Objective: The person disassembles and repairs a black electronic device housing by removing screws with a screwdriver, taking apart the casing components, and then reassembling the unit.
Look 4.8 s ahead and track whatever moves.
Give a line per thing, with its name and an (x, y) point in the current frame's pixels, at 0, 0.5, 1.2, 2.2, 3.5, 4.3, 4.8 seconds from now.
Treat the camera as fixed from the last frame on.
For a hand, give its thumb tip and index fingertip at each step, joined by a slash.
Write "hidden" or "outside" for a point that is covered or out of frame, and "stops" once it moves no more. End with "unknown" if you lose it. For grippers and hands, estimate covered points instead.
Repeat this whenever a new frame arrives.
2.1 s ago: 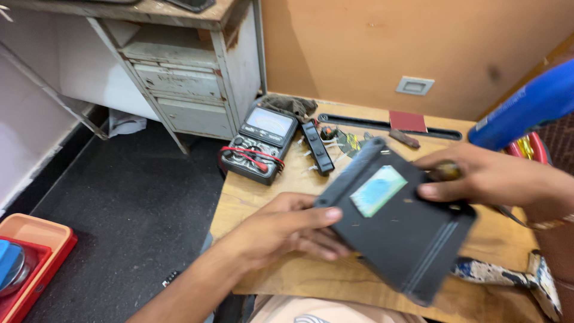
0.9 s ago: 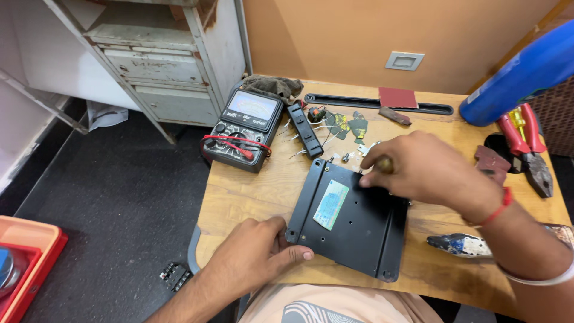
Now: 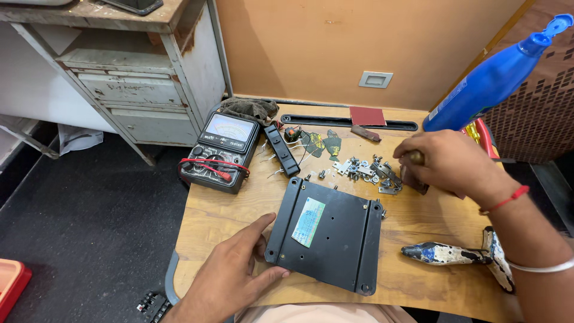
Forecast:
amber-handled screwdriver: (416, 158) (389, 147) (386, 150) (513, 211) (412, 175) (415, 175) (463, 206)
small folded sandpaper scrap: (413, 179) (413, 179) (413, 179) (413, 179) hidden hidden (448, 222)
small metal screw: hidden hidden hidden hidden (313, 227) (309, 216) (309, 213)
left hand: (286, 275)/(273, 211) (287, 276)/(275, 209) (289, 274)/(275, 205) (288, 278)/(279, 217) (312, 233)/(306, 224) (308, 224)/(303, 212) (309, 219)/(304, 208)
right hand: (405, 161)/(397, 154) (384, 157)/(378, 153) (382, 161)/(384, 154) (455, 209)/(453, 200) (390, 186)/(388, 160) (405, 188)/(402, 172) (451, 219)/(445, 208)

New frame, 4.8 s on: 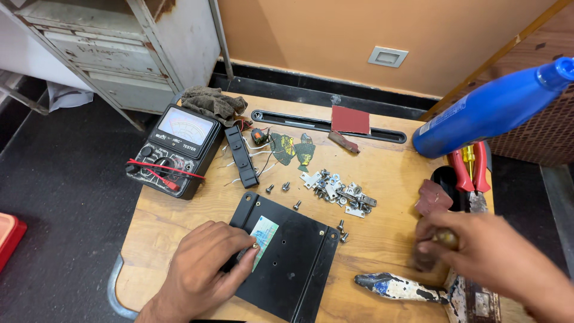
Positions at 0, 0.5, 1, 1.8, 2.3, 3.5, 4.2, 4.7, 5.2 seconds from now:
black device housing with label: (281, 257) (281, 257) (281, 257) (283, 268) (218, 273) (253, 257) (262, 250) stops
amber-handled screwdriver: (446, 238) (380, 210) (390, 181) (346, 303) outside (321, 257) hidden hidden (283, 320)
small folded sandpaper scrap: (423, 257) (432, 269) stops
small metal screw: (256, 246) (243, 234) (236, 237) (233, 237) hidden hidden (223, 302) (231, 300) (231, 305)
left hand: (255, 251)/(249, 241) (243, 240)/(238, 230) (237, 243)/(233, 233) (234, 243)/(229, 235) (154, 265)/(146, 249) (163, 262)/(177, 268) (221, 317)/(219, 299) (227, 316)/(229, 299) (228, 313)/(232, 296)
right hand: (429, 251)/(426, 236) (350, 216)/(354, 185) (368, 179)/(368, 173) (313, 313)/(349, 291) outside/(307, 297) (297, 263)/(310, 224) (436, 213)/(440, 206) unknown

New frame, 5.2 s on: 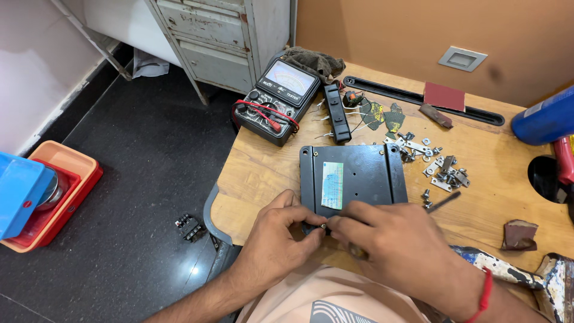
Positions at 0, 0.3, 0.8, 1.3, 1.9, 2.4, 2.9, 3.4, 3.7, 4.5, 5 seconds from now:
amber-handled screwdriver: (377, 241) (397, 197) (387, 205) (355, 215) (356, 241) (343, 227) (346, 234) (400, 210) (399, 212) (413, 221) (431, 226)
left hand: (318, 234)/(320, 223) (319, 231)/(321, 221) (321, 244)/(323, 209) (322, 243)/(318, 199) (322, 243)/(316, 201) (322, 245)/(316, 202) (320, 245)/(315, 202) (316, 244)/(313, 202) (316, 244)/(314, 204) (318, 244)/(316, 210) (321, 247)/(323, 228)
right hand: (348, 251)/(332, 226) (346, 245)/(328, 225) (335, 234)/(333, 222) (334, 229)/(336, 218) (332, 238)/(330, 226) (333, 237)/(329, 226) (327, 232)/(330, 226) (344, 264)/(326, 230) (343, 261)/(324, 229) (375, 210)/(376, 204) (548, 218)/(514, 228)

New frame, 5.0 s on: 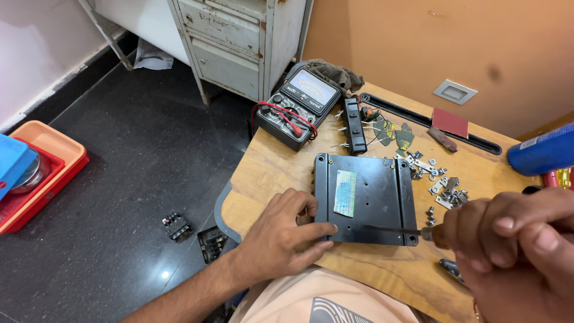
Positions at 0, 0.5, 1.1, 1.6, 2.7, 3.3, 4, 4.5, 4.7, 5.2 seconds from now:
amber-handled screwdriver: (439, 235) (409, 246) (401, 252) (397, 257) (385, 220) (369, 214) (381, 203) (373, 211) (380, 198) (353, 216)
right hand: (546, 234)/(515, 242) (502, 263)/(469, 249) (485, 278)/(460, 265) (474, 291)/(452, 271) (400, 206)/(425, 168) (351, 220)/(368, 177) (344, 205)/(373, 171) (383, 214)/(356, 174) (353, 211)/(373, 181) (354, 225)/(333, 176)

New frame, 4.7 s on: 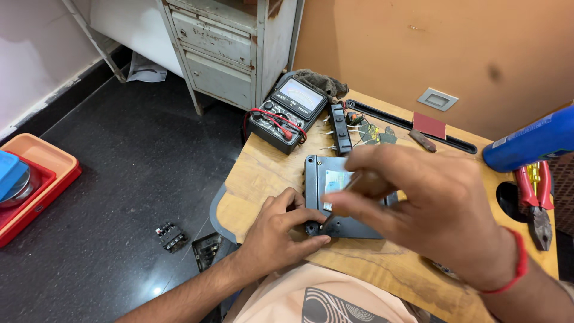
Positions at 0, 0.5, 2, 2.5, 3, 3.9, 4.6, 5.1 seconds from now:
amber-handled screwdriver: (361, 189) (335, 201) (374, 200) (372, 187) (362, 189) (371, 185) (356, 193) (370, 194)
left hand: (325, 245)/(322, 222) (324, 246)/(320, 221) (326, 245)/(323, 217) (325, 247)/(325, 215) (315, 247)/(324, 216) (310, 249)/(324, 215) stops
right hand: (337, 202)/(354, 174) (336, 210)/(317, 167) (347, 181)/(388, 164) (351, 165)/(386, 148) (349, 186)/(357, 151) (349, 179)/(376, 151) (349, 202)/(354, 167) (354, 175)/(374, 148)

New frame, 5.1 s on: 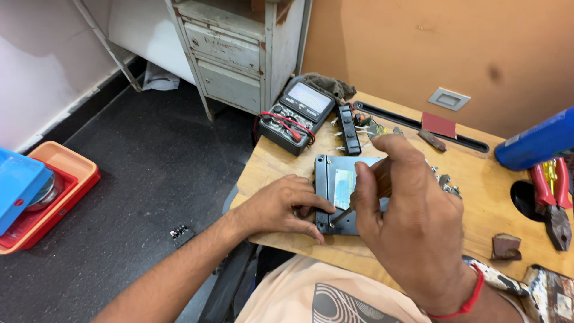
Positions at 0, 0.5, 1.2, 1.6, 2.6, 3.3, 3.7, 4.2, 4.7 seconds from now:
amber-handled screwdriver: (372, 187) (361, 192) (369, 185) (541, 175) (441, 204) (437, 229) (419, 228) (419, 228) (437, 292)
small metal screw: hidden hidden hidden (437, 210) (420, 215) (403, 233) (390, 232) (395, 229) (394, 288)
left hand: (317, 246)/(329, 212) (318, 245)/(330, 213) (316, 245)/(329, 213) (315, 243)/(327, 211) (317, 239)/(325, 209) (370, 247)/(374, 211) (375, 243)/(379, 215) (387, 240)/(381, 217) (383, 241)/(383, 215)
right hand: (357, 169)/(375, 141) (370, 195)/(363, 166) (367, 191)/(374, 141) (562, 164)/outside (423, 209)/(432, 204) (414, 234)/(414, 227) (404, 235)/(396, 226) (406, 235)/(401, 226) (409, 299)/(401, 283)

